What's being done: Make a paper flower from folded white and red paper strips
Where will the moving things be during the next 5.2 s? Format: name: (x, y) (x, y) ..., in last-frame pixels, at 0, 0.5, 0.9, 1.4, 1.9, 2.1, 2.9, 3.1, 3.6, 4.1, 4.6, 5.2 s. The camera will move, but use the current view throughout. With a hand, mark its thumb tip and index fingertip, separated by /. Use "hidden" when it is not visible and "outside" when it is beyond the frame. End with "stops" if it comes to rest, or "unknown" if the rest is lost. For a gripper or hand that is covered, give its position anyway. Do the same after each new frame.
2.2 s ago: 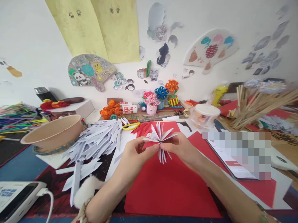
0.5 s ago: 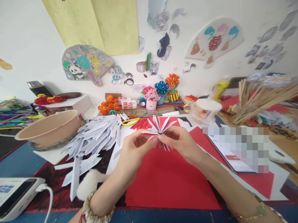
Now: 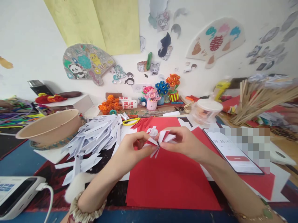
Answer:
red and white folded paper flower: (159, 144) (157, 154) (155, 152) (155, 150) (155, 151) (155, 151) (157, 157) (157, 158) (158, 158) (159, 158) (158, 156) (158, 151)
left hand: (161, 146)/(158, 148) (156, 153)/(154, 157) (153, 151)/(154, 153) (152, 147)/(153, 150) (149, 148)/(150, 146) (148, 146)/(149, 145) (153, 152)/(153, 155) (154, 153)/(155, 159) (154, 153)/(154, 160) (156, 156)/(156, 162) (156, 154)/(155, 163) (156, 151)/(155, 159)
right hand: (158, 145)/(156, 142) (158, 158)/(162, 154) (154, 157)/(155, 154) (153, 153)/(156, 152) (154, 155)/(158, 154) (154, 155)/(159, 154) (156, 165)/(159, 158) (156, 168)/(161, 160) (157, 167)/(161, 159) (158, 169)/(161, 159) (157, 166)/(161, 158) (157, 161)/(159, 153)

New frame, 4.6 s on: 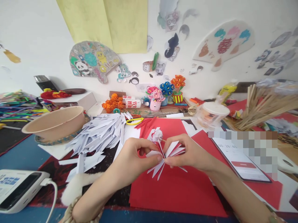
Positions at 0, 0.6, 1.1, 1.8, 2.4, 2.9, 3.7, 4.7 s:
red and white folded paper flower: (164, 157) (164, 152) (163, 149) (165, 150) (165, 150) (165, 149) (167, 151) (166, 148)
left hand: (162, 156)/(161, 165) (162, 153)/(161, 160) (163, 150)/(160, 153) (163, 150)/(161, 156) (166, 151)/(162, 157) (167, 151)/(163, 155) (165, 149)/(165, 157) (163, 149)/(164, 153)
right hand: (163, 167)/(167, 160) (163, 163)/(165, 154) (161, 159)/(166, 152) (162, 158)/(166, 153) (163, 160)/(166, 151) (163, 154)/(166, 153) (166, 160)/(168, 155) (164, 153)/(162, 148)

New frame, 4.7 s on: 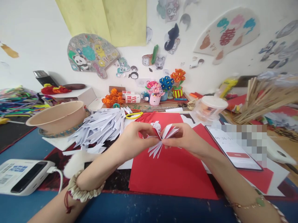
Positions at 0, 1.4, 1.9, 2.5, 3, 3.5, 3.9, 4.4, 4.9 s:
red and white folded paper flower: (162, 139) (163, 140) (163, 140) (171, 147) (171, 143) (168, 139) (168, 141) (174, 141) (158, 129)
left hand: (160, 140)/(161, 144) (160, 141)/(158, 144) (160, 140)/(157, 145) (168, 150)/(166, 153) (172, 149)/(164, 143) (171, 151)/(165, 138) (171, 149)/(163, 138) (169, 149)/(163, 122) (153, 130)/(149, 136)
right hand: (160, 143)/(159, 139) (160, 139)/(160, 136) (160, 138)/(159, 137) (166, 143)/(164, 144) (167, 139)/(166, 139) (165, 137)/(162, 136) (164, 139)/(161, 138) (169, 135)/(156, 127) (182, 116)/(163, 121)

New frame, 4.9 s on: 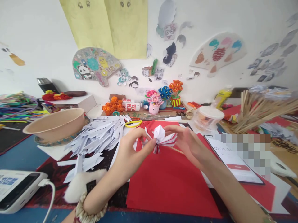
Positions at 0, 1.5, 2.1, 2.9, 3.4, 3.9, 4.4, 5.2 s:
red and white folded paper flower: (159, 139) (160, 141) (178, 129) (172, 139) (171, 139) (168, 138) (167, 139) (170, 151)
left hand: (154, 140)/(150, 147) (155, 139)/(157, 141) (158, 146)/(154, 136) (154, 142)/(157, 130) (166, 140)/(164, 128) (167, 139)/(166, 139) (164, 139)/(164, 142) (170, 139)/(170, 144)
right hand: (182, 126)/(163, 131) (163, 138)/(163, 143) (182, 122)/(180, 126) (173, 130)/(174, 138) (171, 132)/(171, 138) (169, 136)/(169, 137) (168, 137)/(167, 138) (171, 138)/(172, 144)

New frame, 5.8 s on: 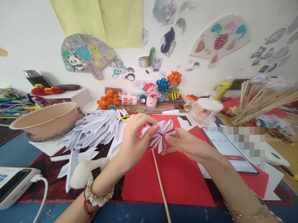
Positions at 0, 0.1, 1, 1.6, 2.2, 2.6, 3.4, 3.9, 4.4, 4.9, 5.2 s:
red and white folded paper flower: (160, 134) (161, 135) (162, 133) (159, 135) (161, 138) (162, 137) (171, 119) (167, 125) (166, 132) (170, 128) (167, 128)
left hand: (157, 125)/(158, 130) (158, 125)/(159, 130) (162, 129)/(160, 139) (158, 128)/(156, 133) (161, 140)/(163, 132) (162, 137)/(164, 131) (166, 116)/(168, 112) (162, 121)/(160, 122) (166, 125)/(162, 133) (158, 126)/(154, 129) (158, 125)/(155, 126)
right hand: (164, 137)/(154, 136) (161, 137)/(155, 137) (157, 140)/(154, 131) (160, 136)/(151, 132) (162, 137)/(150, 137) (164, 136)/(153, 134) (168, 126)/(165, 119) (163, 130)/(162, 126) (165, 131)/(162, 130) (175, 126)/(166, 122) (180, 121)/(184, 107)

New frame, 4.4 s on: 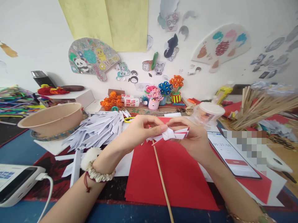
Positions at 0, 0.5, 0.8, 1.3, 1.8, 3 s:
red and white folded paper flower: (170, 134) (175, 130) (171, 130) (171, 132) (174, 129) (184, 137)
left hand: (171, 128)/(167, 135) (163, 128)/(158, 130) (163, 128)/(159, 128) (163, 127)/(159, 130) (168, 130)/(164, 131) (172, 131)/(173, 119)
right hand: (169, 133)/(166, 133) (179, 128)/(171, 124) (184, 124)/(189, 110) (174, 131)/(168, 119) (174, 128)/(173, 116) (181, 141)/(173, 136)

